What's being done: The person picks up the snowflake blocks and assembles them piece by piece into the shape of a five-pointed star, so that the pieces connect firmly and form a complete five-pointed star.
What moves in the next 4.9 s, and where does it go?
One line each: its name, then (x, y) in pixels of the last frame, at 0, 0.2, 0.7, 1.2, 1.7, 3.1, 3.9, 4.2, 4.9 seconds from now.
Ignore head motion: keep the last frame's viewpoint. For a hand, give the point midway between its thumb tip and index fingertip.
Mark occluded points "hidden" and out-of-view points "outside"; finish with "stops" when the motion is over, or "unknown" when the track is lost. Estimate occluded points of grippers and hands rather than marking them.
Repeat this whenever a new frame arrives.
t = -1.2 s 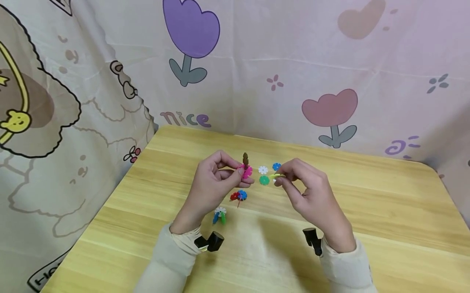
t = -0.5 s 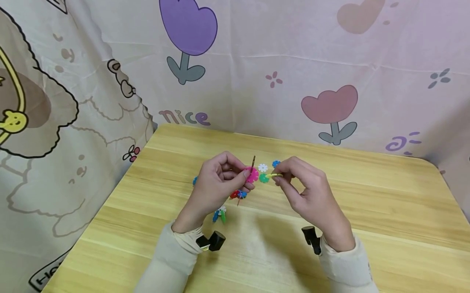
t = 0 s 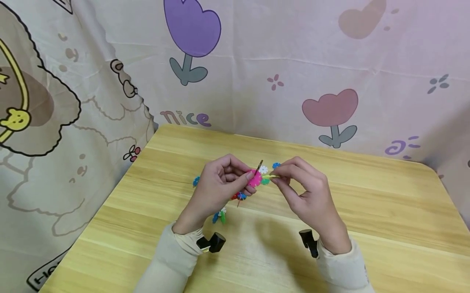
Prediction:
pink and brown snowflake block pair: (256, 177) (255, 178) (258, 181) (257, 182) (260, 181) (258, 167) (249, 167) (230, 158) (230, 161)
yellow snowflake block: (269, 177) (269, 177) (268, 180) (265, 180) (268, 178) (268, 177) (255, 175) (236, 166) (234, 169)
left hand: (248, 176) (248, 176) (252, 177) (252, 177) (254, 175) (261, 175) (262, 178) (242, 163) (241, 167)
right hand: (269, 180) (267, 180) (267, 184) (266, 183) (269, 183) (272, 182) (266, 187) (280, 182) (258, 180)

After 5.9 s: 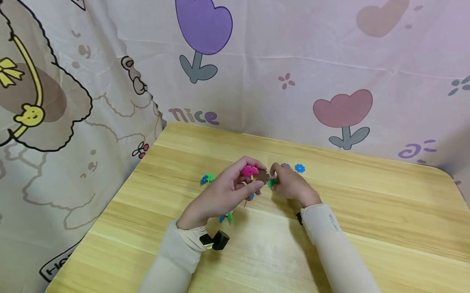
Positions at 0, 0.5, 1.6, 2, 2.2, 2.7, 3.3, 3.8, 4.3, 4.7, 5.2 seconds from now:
pink and brown snowflake block pair: (253, 172) (255, 174) (259, 174) (256, 173) (257, 172) (256, 173) (260, 175) (261, 176) stops
yellow snowflake block: (253, 178) (255, 181) (257, 181) (253, 179) (254, 179) (253, 179) (257, 182) (261, 181) (260, 181) (261, 182) (265, 182)
dark green snowflake block: (272, 182) (272, 185) (273, 183) (271, 185) (272, 183) (273, 184) (285, 183) (285, 184) (285, 184) (284, 185) (288, 185)
left hand: (260, 179) (262, 184) (260, 190) (257, 189) (257, 188) (257, 188) (263, 184) (266, 184) (267, 182) (267, 185) (272, 186)
right hand: (267, 183) (268, 186) (268, 187) (268, 186) (267, 187) (269, 188) (283, 188) (280, 191) (279, 192) (280, 194) (283, 193)

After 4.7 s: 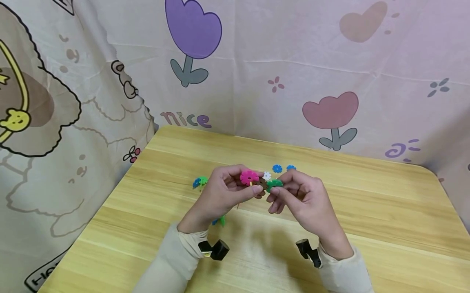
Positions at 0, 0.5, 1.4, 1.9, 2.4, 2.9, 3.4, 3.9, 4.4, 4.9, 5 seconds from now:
pink and brown snowflake block pair: (251, 177) (255, 177) (254, 176) (248, 170) (253, 165) (248, 168) (250, 168) (241, 164) (229, 159) (233, 161) (233, 161)
yellow snowflake block: (251, 183) (255, 183) (255, 181) (249, 174) (254, 175) (247, 178) (249, 179) (239, 175) (228, 170) (231, 172) (231, 171)
dark green snowflake block: (274, 185) (278, 185) (274, 184) (266, 183) (271, 180) (265, 183) (265, 185) (255, 182) (245, 176) (248, 178) (248, 178)
red, blue and pink snowflake block cluster: (240, 199) (240, 199) (240, 199) (240, 199) (240, 199) (240, 199) (240, 199) (240, 199) (235, 199) (248, 196) (250, 196)
left hand: (257, 186) (262, 186) (261, 185) (255, 177) (263, 179) (262, 187) (262, 190) (251, 186) (240, 180) (242, 183) (243, 183)
right hand: (270, 194) (273, 193) (269, 193) (268, 189) (272, 188) (274, 185) (279, 181) (281, 177) (232, 192) unknown

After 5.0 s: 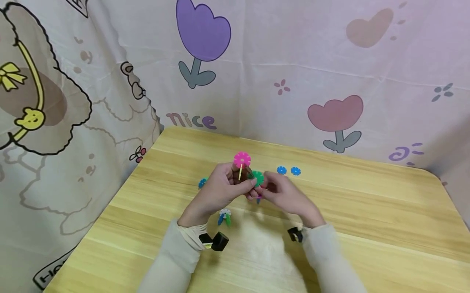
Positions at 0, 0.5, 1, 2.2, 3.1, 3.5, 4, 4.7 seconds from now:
pink and brown snowflake block pair: (242, 161) (248, 165) (251, 166) (252, 170) (253, 174) (254, 173) (251, 170) (253, 189)
yellow snowflake block: (240, 172) (247, 175) (251, 177) (253, 179) (255, 184) (255, 184) (254, 179) (265, 199)
dark green snowflake block: (257, 178) (263, 182) (267, 183) (272, 178) (273, 182) (273, 181) (271, 175) (278, 189)
red, blue and pink snowflake block cluster: (258, 196) (289, 193) (290, 184) (295, 175) (294, 181) (295, 180) (294, 173) (294, 174)
left hand: (252, 183) (259, 187) (262, 189) (269, 186) (271, 191) (272, 190) (270, 185) (271, 179)
right hand: (256, 192) (283, 190) (278, 187) (281, 180) (283, 185) (284, 186) (283, 176) (284, 179)

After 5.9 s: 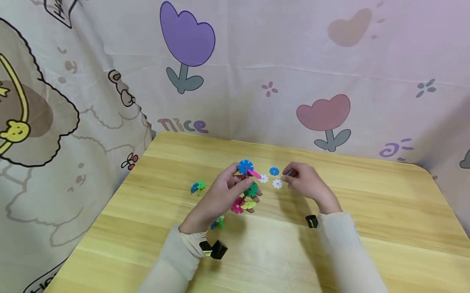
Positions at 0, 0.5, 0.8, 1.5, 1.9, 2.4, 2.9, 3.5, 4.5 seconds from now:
pink and brown snowflake block pair: (237, 206) (233, 206) (234, 207) (242, 209) (244, 210) (246, 209) (248, 211) (240, 206) (231, 202)
yellow snowflake block: (249, 205) (244, 206) (244, 207) (253, 208) (255, 209) (257, 208) (258, 208) (250, 205) (240, 199)
dark green snowflake block: (251, 190) (244, 190) (245, 190) (253, 192) (255, 192) (258, 192) (259, 193) (252, 189) (241, 185)
red, blue and pink snowflake block cluster: (248, 170) (241, 171) (242, 171) (249, 173) (250, 173) (251, 174) (253, 176) (246, 171) (235, 167)
white snowflake block: (277, 184) (276, 184) (275, 186) (273, 182) (270, 183) (272, 181) (272, 182) (264, 179) (255, 174)
left hand: (250, 177) (244, 177) (246, 177) (253, 177) (255, 177) (256, 177) (258, 181) (250, 173) (240, 169)
right hand: (280, 178) (272, 185) (272, 187) (267, 187) (266, 189) (267, 188) (267, 189) (262, 185) (216, 218)

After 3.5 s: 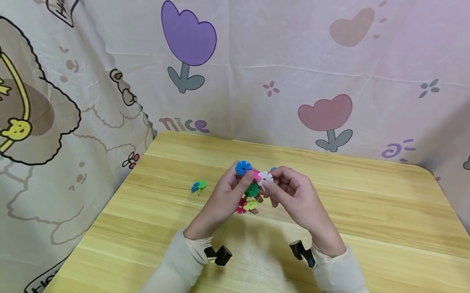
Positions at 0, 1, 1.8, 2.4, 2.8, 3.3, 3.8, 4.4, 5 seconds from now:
pink and brown snowflake block pair: (241, 207) (231, 202) (233, 206) (239, 213) (240, 214) (239, 214) (239, 214) (241, 211) (237, 212)
yellow snowflake block: (251, 205) (241, 200) (244, 202) (249, 208) stops
dark green snowflake block: (253, 190) (242, 186) (244, 187) (245, 188) hidden hidden hidden (253, 197) (253, 200)
red, blue and pink snowflake block cluster: (247, 171) (236, 167) (238, 169) (244, 174) (245, 177) (244, 176) (243, 176) stops
white snowflake block: (265, 179) (255, 174) (256, 175) (261, 181) (262, 184) (261, 184) stops
blue, white and green snowflake block cluster: hidden (223, 220) (277, 174) stops
left hand: (251, 173) (241, 169) (247, 169) (257, 184) (257, 186) (257, 185) (257, 186) (255, 183) (255, 182)
right hand: (263, 185) (217, 217) (274, 175) (276, 178) (276, 178) (276, 177) (272, 177) (275, 179) (275, 181)

